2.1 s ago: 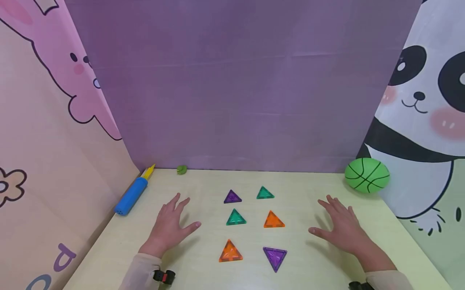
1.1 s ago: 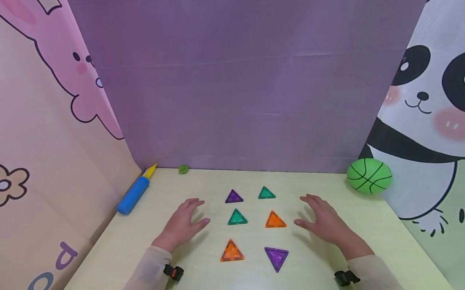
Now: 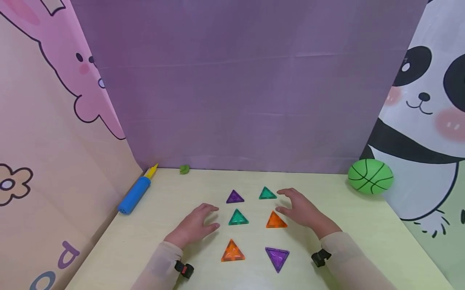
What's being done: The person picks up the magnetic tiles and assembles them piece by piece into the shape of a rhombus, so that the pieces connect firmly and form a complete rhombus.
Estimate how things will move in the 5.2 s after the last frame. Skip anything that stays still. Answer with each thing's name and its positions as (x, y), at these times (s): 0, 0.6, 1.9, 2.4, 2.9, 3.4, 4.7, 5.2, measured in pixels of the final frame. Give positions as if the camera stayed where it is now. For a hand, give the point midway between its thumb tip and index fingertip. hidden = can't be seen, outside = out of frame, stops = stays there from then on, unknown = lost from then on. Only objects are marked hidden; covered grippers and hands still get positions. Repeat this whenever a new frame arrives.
green triangular magnetic tile: (238, 218) (238, 218) (238, 218) (226, 217) (217, 215) stops
left hand: (228, 214) (236, 214) (243, 223) (234, 223) (227, 221) stops
right hand: (284, 198) (271, 195) (256, 193) (251, 196) (247, 198) (244, 196) (242, 197) (238, 194)

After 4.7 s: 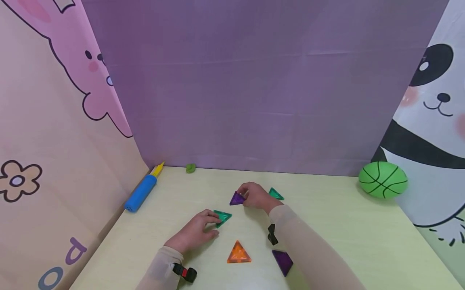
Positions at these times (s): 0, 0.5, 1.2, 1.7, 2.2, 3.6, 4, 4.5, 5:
purple triangular magnetic tile: (237, 200) (234, 201) (233, 204) (236, 203) (238, 203) (243, 206) (244, 207) (246, 209) (245, 212)
green triangular magnetic tile: (222, 217) (223, 217) (223, 217) (224, 217) (225, 217) (230, 219) (232, 220) stops
left hand: (230, 223) (230, 223) (230, 223) (231, 223) (233, 223) (237, 225) (237, 226) stops

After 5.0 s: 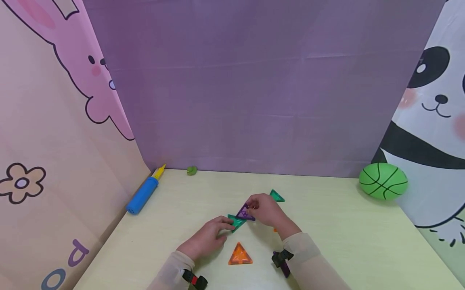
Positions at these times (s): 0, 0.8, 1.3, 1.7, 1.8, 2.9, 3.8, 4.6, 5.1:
purple triangular magnetic tile: (246, 213) (241, 215) (241, 211) (240, 213) (241, 213) (241, 213) (248, 212) (255, 211) (256, 211)
green triangular magnetic tile: (236, 222) (237, 224) (238, 222) (239, 223) (239, 223) (240, 224) (247, 222) (254, 221) (255, 221)
left hand: (241, 229) (242, 229) (242, 230) (243, 231) (243, 231) (244, 231) (248, 233) (252, 245) (251, 249)
right hand: (254, 206) (250, 208) (252, 206) (251, 208) (252, 210) (256, 215) (263, 214) (271, 213) (272, 212)

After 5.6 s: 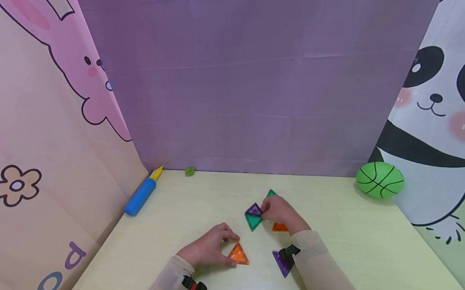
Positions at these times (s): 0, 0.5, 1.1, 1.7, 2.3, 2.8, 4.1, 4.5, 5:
purple triangular magnetic tile: (254, 210) (253, 210) (253, 210) (253, 210) (252, 210) (251, 211) (246, 213) (245, 214) (241, 216)
green triangular magnetic tile: (253, 221) (253, 221) (252, 221) (252, 221) (251, 222) (250, 222) (245, 224) (242, 225) (240, 227)
orange triangular magnetic tile: (238, 255) (238, 253) (236, 247) (236, 244) (235, 239) (232, 234) (229, 227) stops
left hand: (247, 248) (247, 247) (246, 240) (244, 232) (244, 227) (242, 223) (238, 219) stops
right hand: (270, 212) (269, 212) (269, 212) (269, 212) (267, 213) (266, 213) (261, 216) (259, 218) (257, 219)

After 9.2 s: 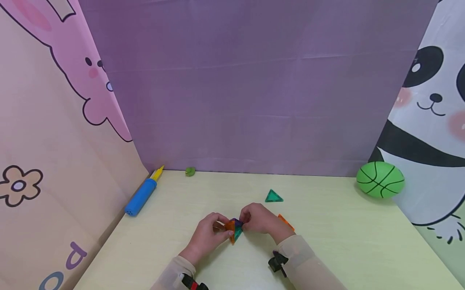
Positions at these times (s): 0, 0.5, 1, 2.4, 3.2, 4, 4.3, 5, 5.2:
left hand: (240, 224) (239, 224) (239, 224) (253, 229) (286, 273) (294, 283) (293, 284) (292, 282) (289, 282)
right hand: (250, 223) (250, 223) (250, 222) (274, 216) (288, 223) (294, 226) (295, 227) (295, 224) (296, 222)

